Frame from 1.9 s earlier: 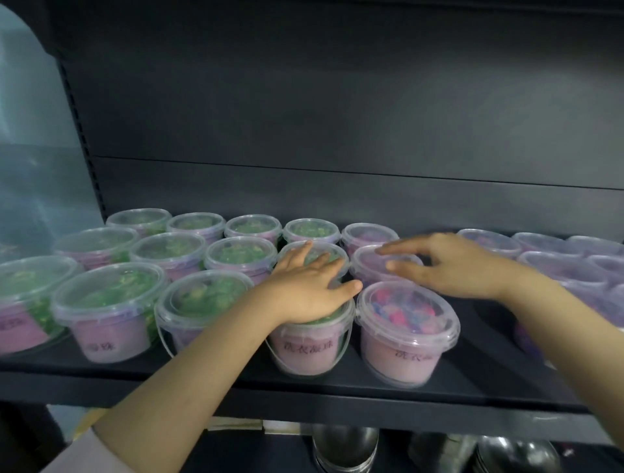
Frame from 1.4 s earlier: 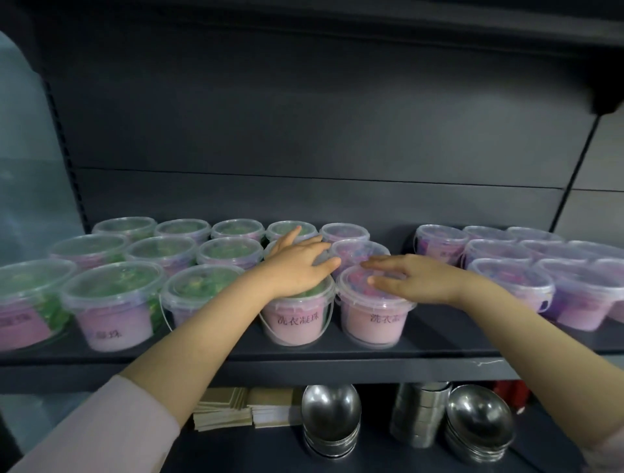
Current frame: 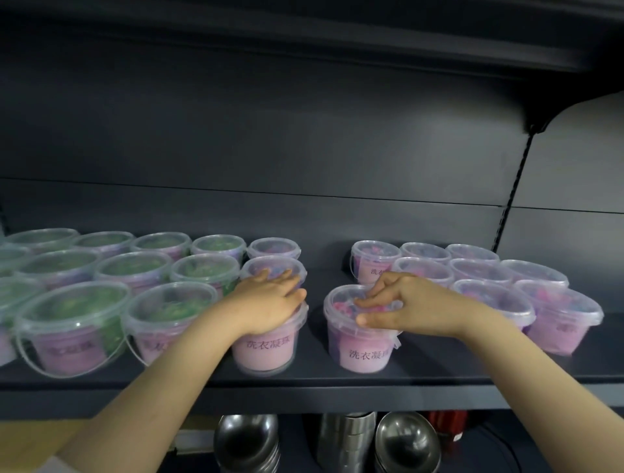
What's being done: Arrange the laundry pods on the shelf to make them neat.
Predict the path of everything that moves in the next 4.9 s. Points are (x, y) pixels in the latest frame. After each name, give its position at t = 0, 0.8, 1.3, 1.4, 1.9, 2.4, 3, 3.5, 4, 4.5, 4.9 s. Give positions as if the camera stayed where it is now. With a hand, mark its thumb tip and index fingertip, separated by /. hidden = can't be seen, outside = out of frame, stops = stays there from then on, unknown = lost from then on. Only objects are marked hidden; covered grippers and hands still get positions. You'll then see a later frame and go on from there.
clear tub of pink and blue laundry pods: (363, 330) (349, 329) stops
clear tub of pink and blue laundry pods: (422, 271) (422, 271) (417, 290) (417, 293) (408, 289) (332, 276) (330, 277) (339, 276) (339, 276) (340, 278) (333, 277)
clear tub of pink and blue laundry pods: (375, 261) (375, 261) (375, 261) (375, 261) (375, 261) (375, 261) (375, 261) (371, 261) (321, 252) (326, 250) (326, 250)
left hand: (303, 289)/(302, 270) (308, 291)/(298, 263) (303, 275)/(298, 261) stops
right hand: (356, 320)/(350, 305) (339, 318)/(337, 298) (379, 264)/(383, 254) (380, 267)/(385, 262) (390, 259)/(396, 272) (317, 263)/(332, 276) (331, 290)/(317, 268) (373, 249)/(369, 250) (325, 252)/(321, 252) (330, 258)/(323, 259) (333, 272)/(324, 261)

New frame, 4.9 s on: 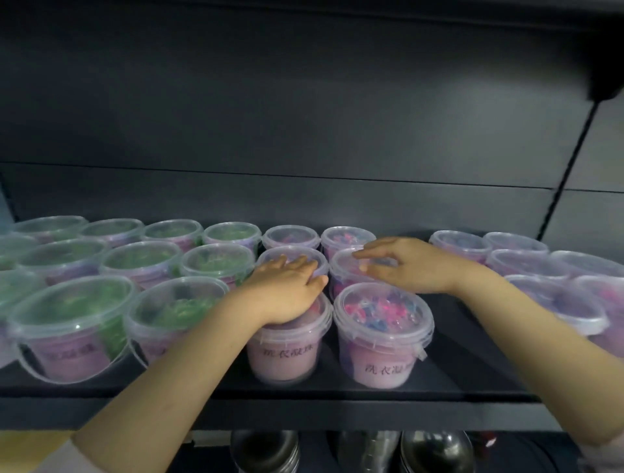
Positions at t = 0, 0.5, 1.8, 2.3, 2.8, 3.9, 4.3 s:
clear tub of pink and blue laundry pods: (561, 304) (561, 304) (482, 340) (478, 337) stops
clear tub of pink and blue laundry pods: (527, 265) (527, 265) (527, 265) (527, 265) (522, 283) (431, 272) (444, 272)
left hand: (324, 273)/(318, 254) (329, 256)/(330, 248) (404, 300)/(411, 284) (412, 300)/(416, 284) (415, 262)/(404, 244) (407, 275)/(393, 259) (409, 275)/(397, 259)
right hand: (360, 267)/(349, 254) (368, 320)/(353, 296) (482, 337)/(462, 311) (495, 340)/(467, 310) (530, 265)/(526, 276) (445, 296)/(427, 275) (468, 298)/(446, 274)

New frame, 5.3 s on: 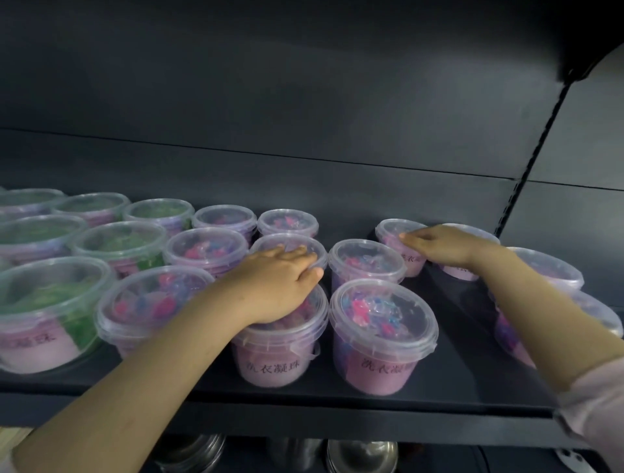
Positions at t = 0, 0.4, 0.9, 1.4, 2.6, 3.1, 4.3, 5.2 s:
clear tub of pink and blue laundry pods: (401, 246) (359, 230) (348, 228) (354, 228) stops
clear tub of pink and blue laundry pods: (580, 317) (580, 317) (580, 317) (580, 317) (580, 317) (570, 336) (483, 343) (483, 343)
clear tub of pink and blue laundry pods: (546, 269) (546, 269) (546, 269) (546, 269) (546, 269) (546, 269) (546, 269) (444, 267)
left hand: (320, 266)/(321, 247) (321, 266)/(319, 246) (321, 266)/(320, 247) (321, 267)/(319, 247) (318, 231)/(324, 229) (445, 279)/(431, 262) (433, 249)/(422, 229) (396, 268)/(387, 249)
right hand: (398, 235)/(399, 239) (359, 229)/(360, 234) (345, 231)/(344, 228) (353, 247)/(346, 257) (393, 338)/(381, 294) (578, 332)/(559, 312) (528, 280)/(509, 259) (454, 256)/(436, 268)

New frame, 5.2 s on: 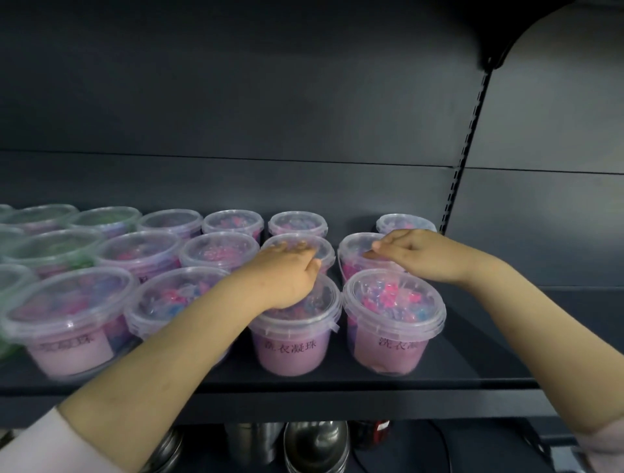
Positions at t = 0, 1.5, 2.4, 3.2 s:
clear tub of pink and blue laundry pods: (368, 255) (372, 259) (366, 260) (366, 271)
clear tub of pink and blue laundry pods: (406, 224) (350, 226) (353, 231) (353, 231)
left hand: (318, 258)/(317, 241) (318, 258)/(317, 242) (315, 258)/(313, 241) (313, 331)/(325, 295)
right hand: (372, 243)/(363, 256) (360, 218)/(356, 223) (361, 236)/(352, 257) (390, 342)/(380, 316)

